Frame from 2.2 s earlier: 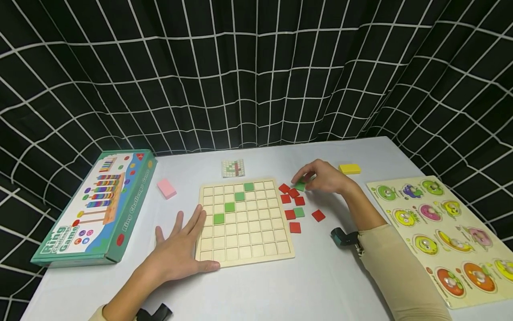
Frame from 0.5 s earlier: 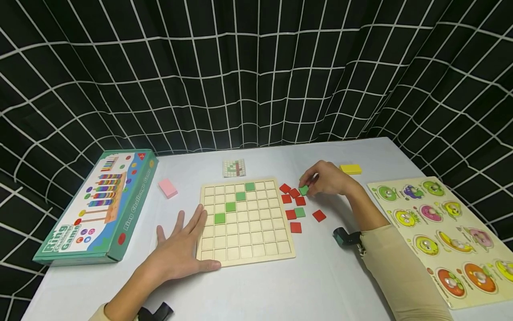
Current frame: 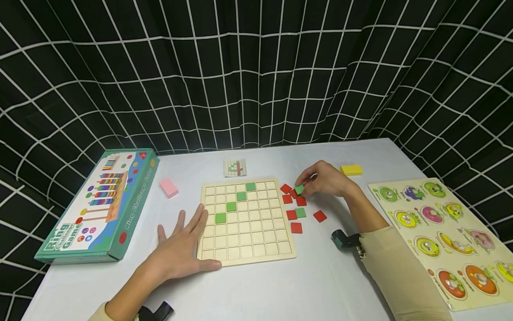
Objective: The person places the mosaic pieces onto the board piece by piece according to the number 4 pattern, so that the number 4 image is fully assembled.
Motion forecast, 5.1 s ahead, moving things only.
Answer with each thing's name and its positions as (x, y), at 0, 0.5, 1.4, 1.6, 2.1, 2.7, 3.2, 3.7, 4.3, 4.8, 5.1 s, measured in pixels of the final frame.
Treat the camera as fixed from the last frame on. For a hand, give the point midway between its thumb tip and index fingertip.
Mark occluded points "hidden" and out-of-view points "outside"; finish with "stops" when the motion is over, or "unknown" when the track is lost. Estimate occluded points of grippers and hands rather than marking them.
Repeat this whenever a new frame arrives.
green square mosaic tile: (299, 189) (286, 191) (262, 196) (257, 199) (246, 207) (232, 216) (227, 222) (222, 227) stops
right hand: (305, 190) (293, 191) (266, 198) (261, 201) (250, 209) (237, 218) (232, 225) (228, 230) stops

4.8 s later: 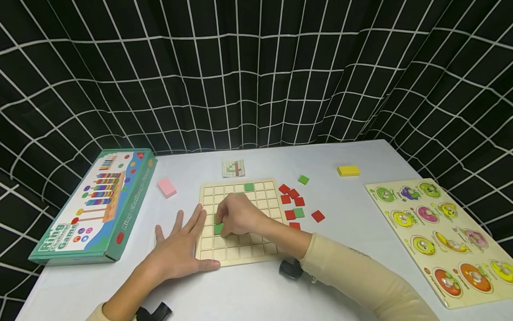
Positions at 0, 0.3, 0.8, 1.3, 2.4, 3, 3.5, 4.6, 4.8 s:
right hand: (226, 231) (226, 231) (226, 229) (240, 210) (296, 172) (307, 178) (309, 183) stops

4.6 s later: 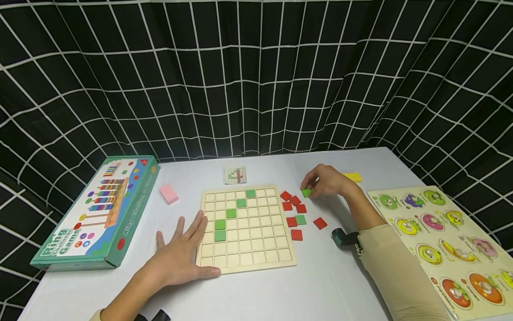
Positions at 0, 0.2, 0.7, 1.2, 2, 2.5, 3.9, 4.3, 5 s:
lime green square mosaic tile: (306, 192) (306, 192) (301, 191) (290, 191) (267, 202) (257, 211) (235, 232) stops
right hand: (311, 194) (311, 193) (307, 192) (295, 192) (272, 204) (263, 215) (242, 234) stops

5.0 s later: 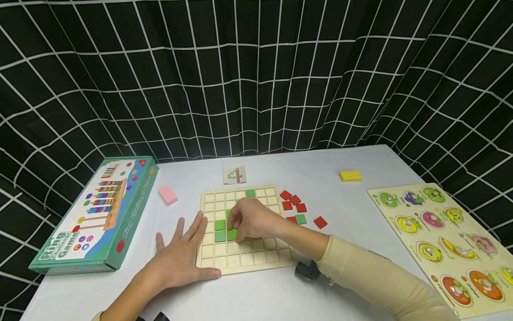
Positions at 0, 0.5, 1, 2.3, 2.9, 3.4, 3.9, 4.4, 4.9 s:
green square mosaic tile: (301, 218) (301, 218) (301, 218) (301, 218) (299, 219) (300, 220) (300, 220) (297, 217) (285, 219)
right hand: (240, 236) (242, 232) (270, 217) (305, 216) (305, 220) (306, 221) (305, 221) (304, 220) (291, 222)

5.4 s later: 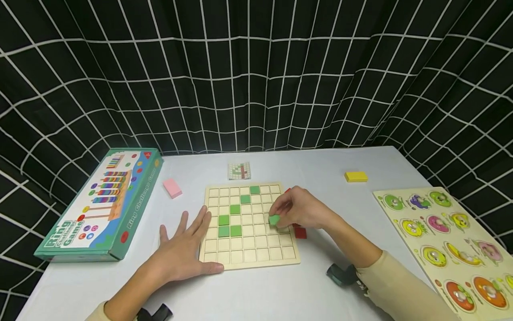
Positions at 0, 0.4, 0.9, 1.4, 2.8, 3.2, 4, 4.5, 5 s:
green square mosaic tile: (274, 220) (261, 224) (251, 229) stops
right hand: (281, 224) (268, 226) (256, 231) (254, 232) (280, 203) (296, 195) (306, 198) (308, 196) (309, 195)

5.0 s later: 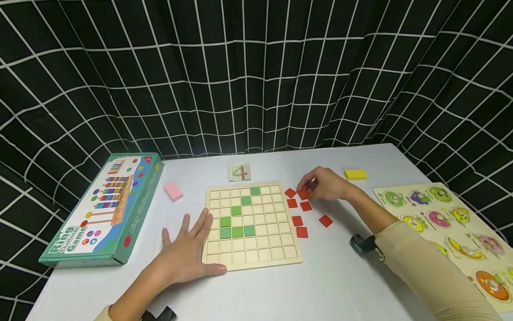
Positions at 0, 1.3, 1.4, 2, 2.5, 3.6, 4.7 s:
red square mosaic tile: (303, 193) (283, 195) (280, 195) (266, 197) (259, 199) stops
right hand: (309, 194) (290, 195) (286, 195) (272, 199) (267, 199) (262, 200) (278, 189)

